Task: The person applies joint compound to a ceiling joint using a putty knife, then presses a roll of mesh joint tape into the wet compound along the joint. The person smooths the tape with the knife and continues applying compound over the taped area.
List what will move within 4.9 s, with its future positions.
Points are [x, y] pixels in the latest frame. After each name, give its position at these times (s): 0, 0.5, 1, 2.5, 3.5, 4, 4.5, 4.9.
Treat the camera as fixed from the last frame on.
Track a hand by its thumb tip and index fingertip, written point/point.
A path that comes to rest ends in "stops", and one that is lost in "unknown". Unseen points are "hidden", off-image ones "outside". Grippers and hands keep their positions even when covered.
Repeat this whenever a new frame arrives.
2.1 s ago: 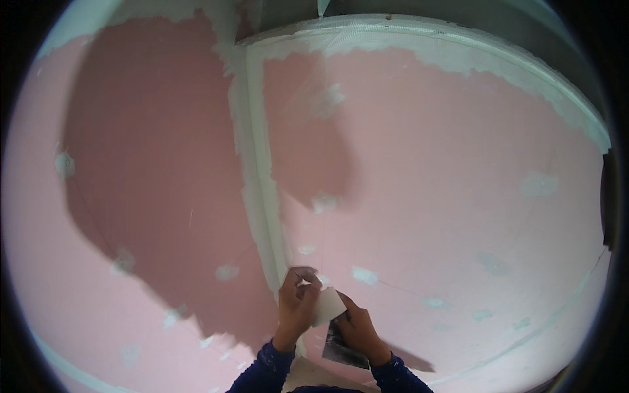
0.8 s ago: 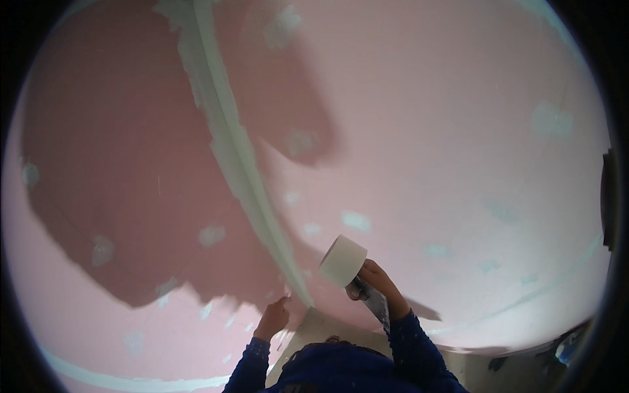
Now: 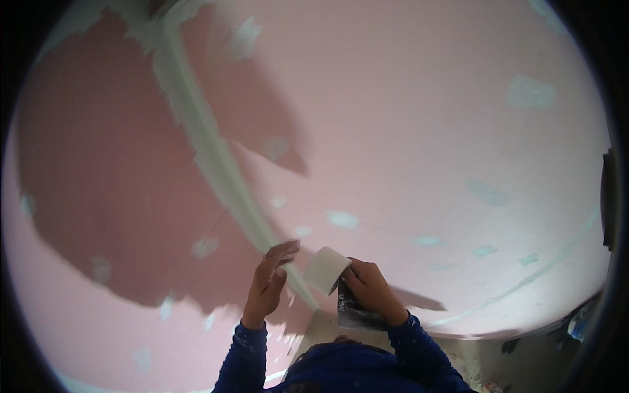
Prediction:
white mesh tape roll: [326, 269] [323, 280] [321, 284] [398, 260] [422, 272] [406, 272] [405, 266] [419, 274]
metal putty knife: [354, 309] [359, 309] [351, 320] [417, 310] [433, 319] [421, 316] [418, 311] [430, 321]
strip of mesh tape: [224, 20] [224, 20] [224, 20] [224, 20] outside outside outside outside
left hand: [304, 280]/[298, 252] [326, 307]/[335, 277] [325, 280]/[328, 257] [375, 235]/[396, 231] [225, 62]/[218, 55] [163, 20]/[156, 25] [161, 16]/[155, 16] [162, 10]/[155, 14]
right hand: [342, 270]/[337, 270] [334, 277]/[324, 286] [335, 282]/[332, 286] [425, 261]/[399, 280] [435, 291]/[412, 271] [419, 287]/[398, 274] [407, 273]/[397, 263] [431, 291]/[410, 276]

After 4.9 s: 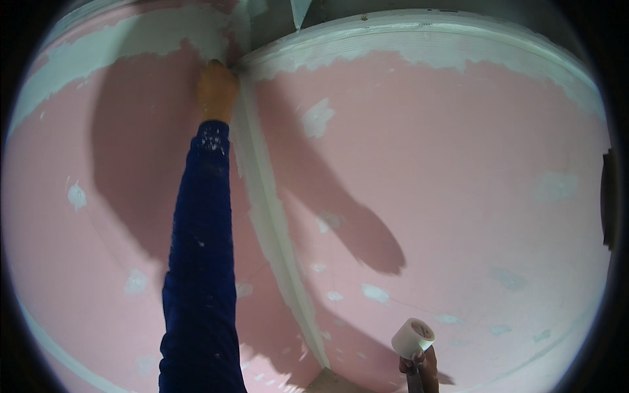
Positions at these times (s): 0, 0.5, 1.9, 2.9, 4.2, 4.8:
white mesh tape roll: [413, 338] [416, 337] [430, 337] stops
metal putty knife: [415, 381] [417, 370] [428, 370] [426, 370] hidden [431, 362]
left hand: [230, 72]/[223, 73] [275, 71]/[254, 66] [317, 52]/[278, 56] [430, 42]/[365, 32] [277, 65]/[252, 65] [316, 46]/[277, 53]
right hand: [419, 354]/[406, 340] [409, 342]/[410, 334] [421, 349]/[423, 336] [420, 347]/[420, 332] [423, 342]/[421, 329] [424, 343]/[422, 330]

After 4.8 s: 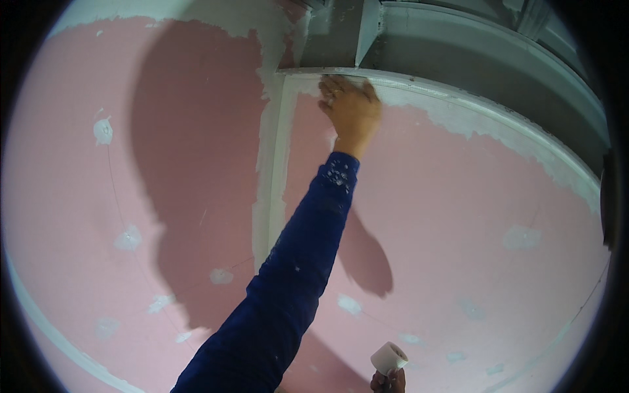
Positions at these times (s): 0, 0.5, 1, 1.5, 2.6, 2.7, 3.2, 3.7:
white mesh tape roll: [388, 359] [381, 362] [394, 370] outside outside outside outside outside
metal putty knife: [387, 386] outside outside hidden hidden outside outside outside
left hand: [363, 83]/[326, 76] [427, 102]/[383, 83] [542, 180]/[526, 135] [576, 228]/[583, 190] unknown
right hand: [383, 368]/[382, 355] [374, 371]/[378, 358] [391, 374]/[392, 364] outside/[415, 389] outside outside outside outside

